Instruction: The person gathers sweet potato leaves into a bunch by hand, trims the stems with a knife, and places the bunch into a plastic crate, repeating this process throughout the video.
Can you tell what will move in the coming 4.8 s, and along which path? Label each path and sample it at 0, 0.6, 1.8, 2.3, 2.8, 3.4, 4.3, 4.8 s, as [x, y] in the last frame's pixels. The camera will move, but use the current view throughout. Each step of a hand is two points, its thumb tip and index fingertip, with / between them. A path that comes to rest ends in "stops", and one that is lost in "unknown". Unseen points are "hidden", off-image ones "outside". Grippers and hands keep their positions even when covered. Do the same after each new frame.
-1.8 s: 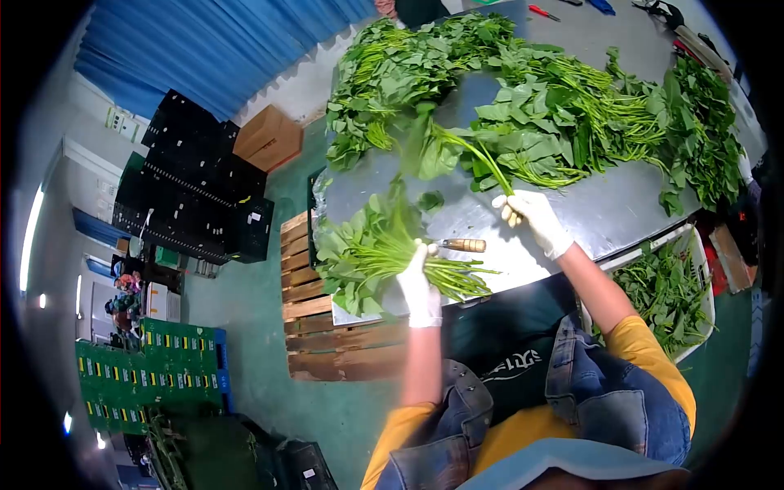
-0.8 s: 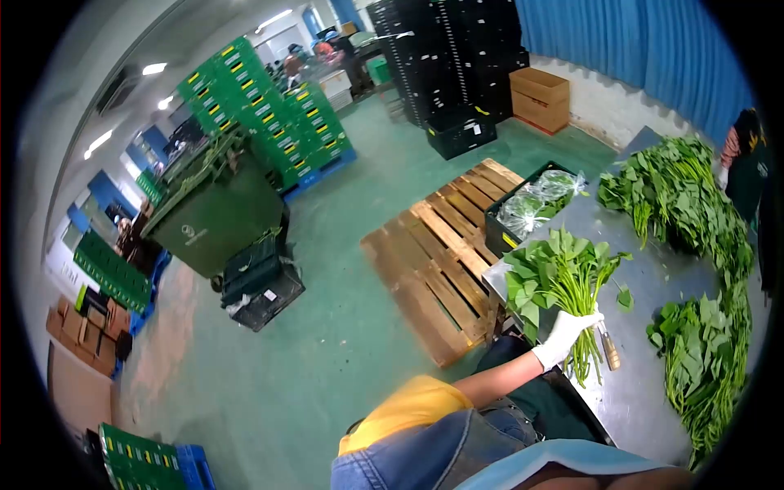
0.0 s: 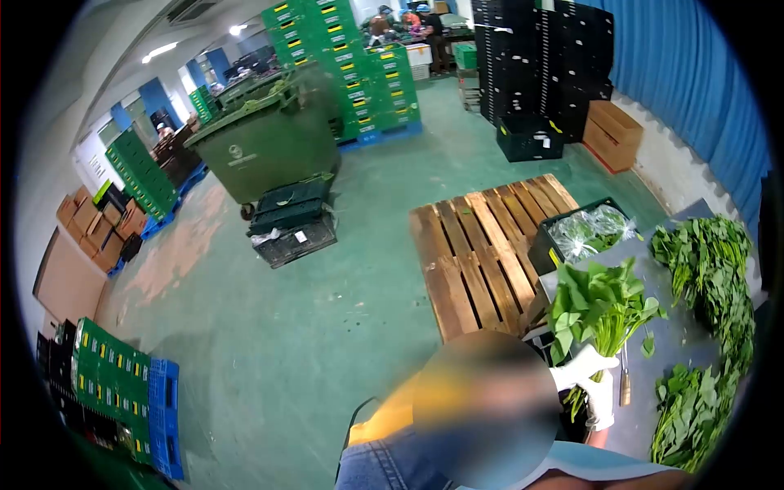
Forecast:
large bunch of sweet potato leaves: [603, 318] [639, 336] outside outside [596, 485] [565, 335] [635, 338] [646, 340]
curved knife with wooden handle: [625, 375] hidden outside outside outside [648, 402] [647, 413] [647, 413]
left hand: [613, 361]/[617, 347] [625, 376]/[652, 373] outside outside [630, 487]/[640, 474] [602, 351]/[623, 330] [625, 380]/[653, 381] [642, 346]/[648, 336]
right hand: [577, 381]/[588, 354] [620, 393]/[622, 385] outside outside outside [637, 424]/[658, 409] [609, 391]/[624, 383] [615, 373]/[623, 368]

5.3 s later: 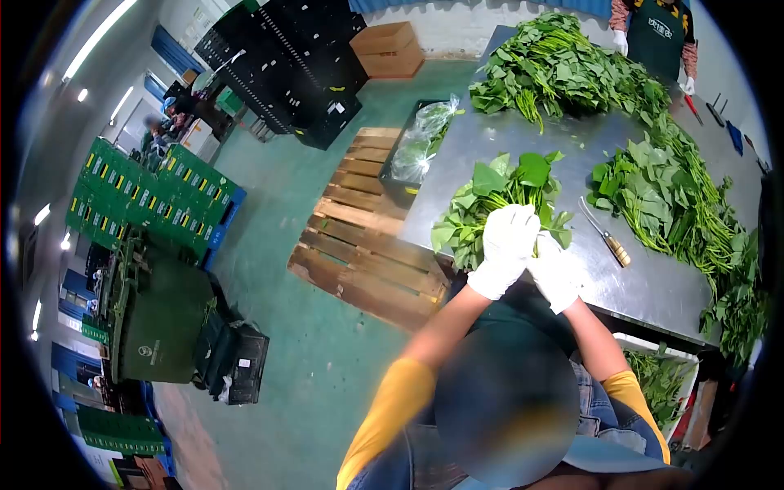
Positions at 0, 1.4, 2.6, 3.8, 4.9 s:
large bunch of sweet potato leaves: [502, 202] [563, 187] [519, 206] hidden hidden
left hand: [534, 228]/[535, 220] [535, 263]/[535, 250] [540, 234]/[534, 223] [662, 321]/[668, 303] [614, 330]/[605, 327]
right hand: [521, 250]/[528, 238] [562, 225]/[561, 224] [538, 257]/[542, 244] [753, 180]/[752, 184] [640, 287]/[655, 268]

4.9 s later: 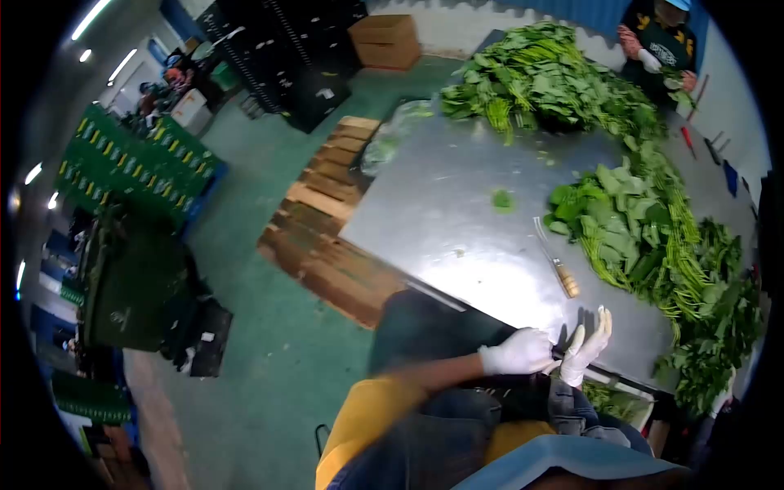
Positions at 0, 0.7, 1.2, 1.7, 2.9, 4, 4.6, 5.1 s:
left hand: [547, 363]/[538, 358] [377, 392]/[379, 392] [368, 362]/[370, 363] [386, 323]/[388, 324] [373, 307]/[373, 304] [407, 291]/[409, 282] [493, 318]/[498, 314] [492, 340]/[497, 335]
right hand: [582, 325]/[603, 308] [555, 313]/[579, 307] [550, 310]/[569, 305] [557, 310]/[576, 305] [562, 292]/[574, 281] [654, 260]/[651, 256] [609, 428]/[615, 426] [619, 282]/[624, 280]

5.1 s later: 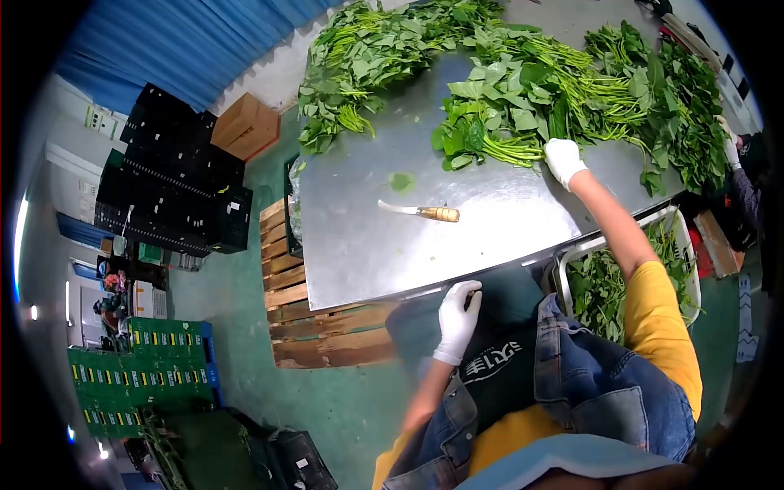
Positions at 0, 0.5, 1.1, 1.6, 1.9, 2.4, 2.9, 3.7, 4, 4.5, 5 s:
small bunch of sweet potato leaves: hidden [542, 137] [571, 91] [488, 127] [467, 148] [478, 164] [447, 171] [400, 180] [397, 212] [365, 241] [380, 232]
left hand: [478, 293]/[477, 286] [490, 283]/[491, 276] [496, 257]/[497, 251] [479, 233]/[480, 225] [468, 178]/[460, 162] [490, 185]/[490, 185] [471, 192]/[468, 183] [415, 200]/[417, 189] [396, 208]/[393, 193] [376, 225]/[387, 210] [404, 215]/[407, 206]
right hand: [548, 154]/[551, 149] [581, 166]/[583, 164] [567, 161]/[559, 163] [526, 191]/[516, 193] [512, 218]/[506, 210] [498, 211]/[490, 206] [641, 208]/[623, 199] [599, 213]/[590, 212] [543, 170]/[536, 161] [534, 108]/[534, 107] [513, 148]/[503, 155]

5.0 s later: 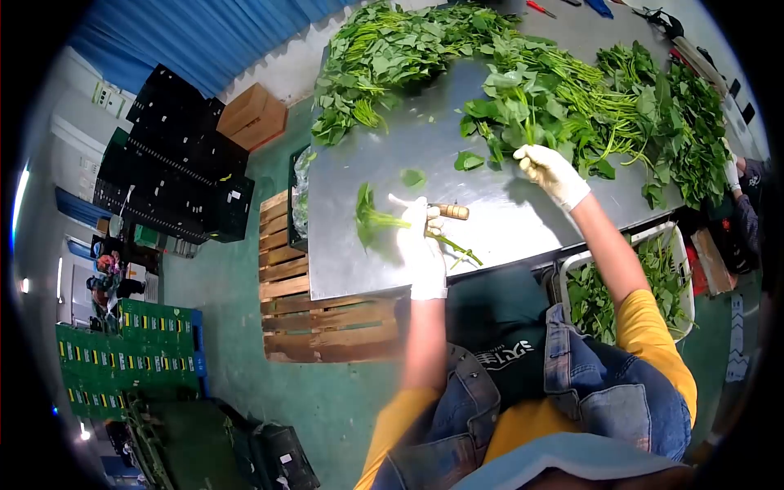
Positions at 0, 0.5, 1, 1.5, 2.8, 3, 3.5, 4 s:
small bunch of sweet potato leaves: [394, 222] [404, 204] [427, 186] [452, 183] [456, 182] [450, 200] [440, 186] [428, 200]
left hand: [420, 206]/[423, 199] [441, 198]/[440, 187] [465, 194]/[465, 189] [482, 194]/[487, 190] [492, 199]/[489, 204] [463, 190]/[464, 191] [480, 196]/[482, 195] [415, 184]/[424, 175]
right hand: [527, 151]/[517, 157] [484, 198]/[478, 207] [493, 217]/[490, 211] [493, 196]/[484, 195] [505, 211]/[502, 210] [578, 196]/[574, 191] [507, 214]/[499, 205] [643, 141]/[638, 134]

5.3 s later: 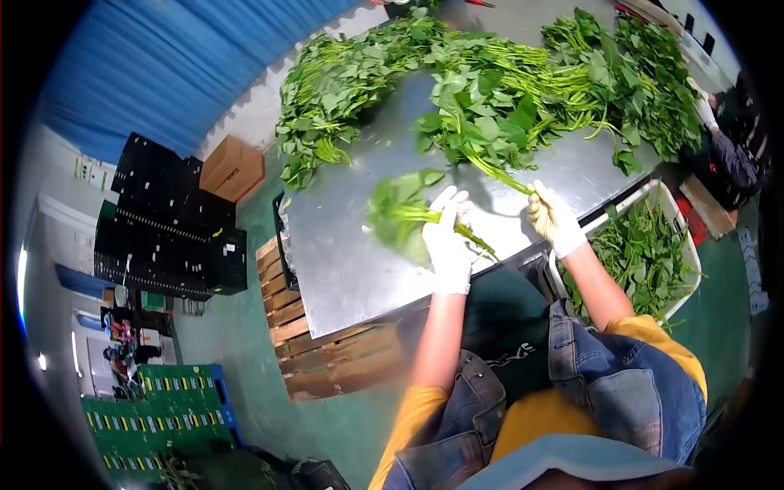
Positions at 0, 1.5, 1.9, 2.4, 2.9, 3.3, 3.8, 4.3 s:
small bunch of sweet potato leaves: [419, 216] [410, 213] [392, 230] [412, 224] [423, 215] [428, 200] [444, 197] [411, 211]
left hand: [450, 209]/[447, 196] [438, 213]/[443, 209] [413, 214]/[419, 199] [453, 201]/[451, 188] [473, 197]/[470, 191] [461, 196]/[461, 187] [492, 202]/[488, 203] [436, 193]/[444, 190]
right hand: [538, 182]/[531, 188] [562, 131]/[556, 110] [546, 112]/[542, 109] [491, 197]/[490, 194] [514, 213]/[520, 212] [572, 182]/[559, 174] [494, 221]/[494, 216] [583, 142]/[588, 128]

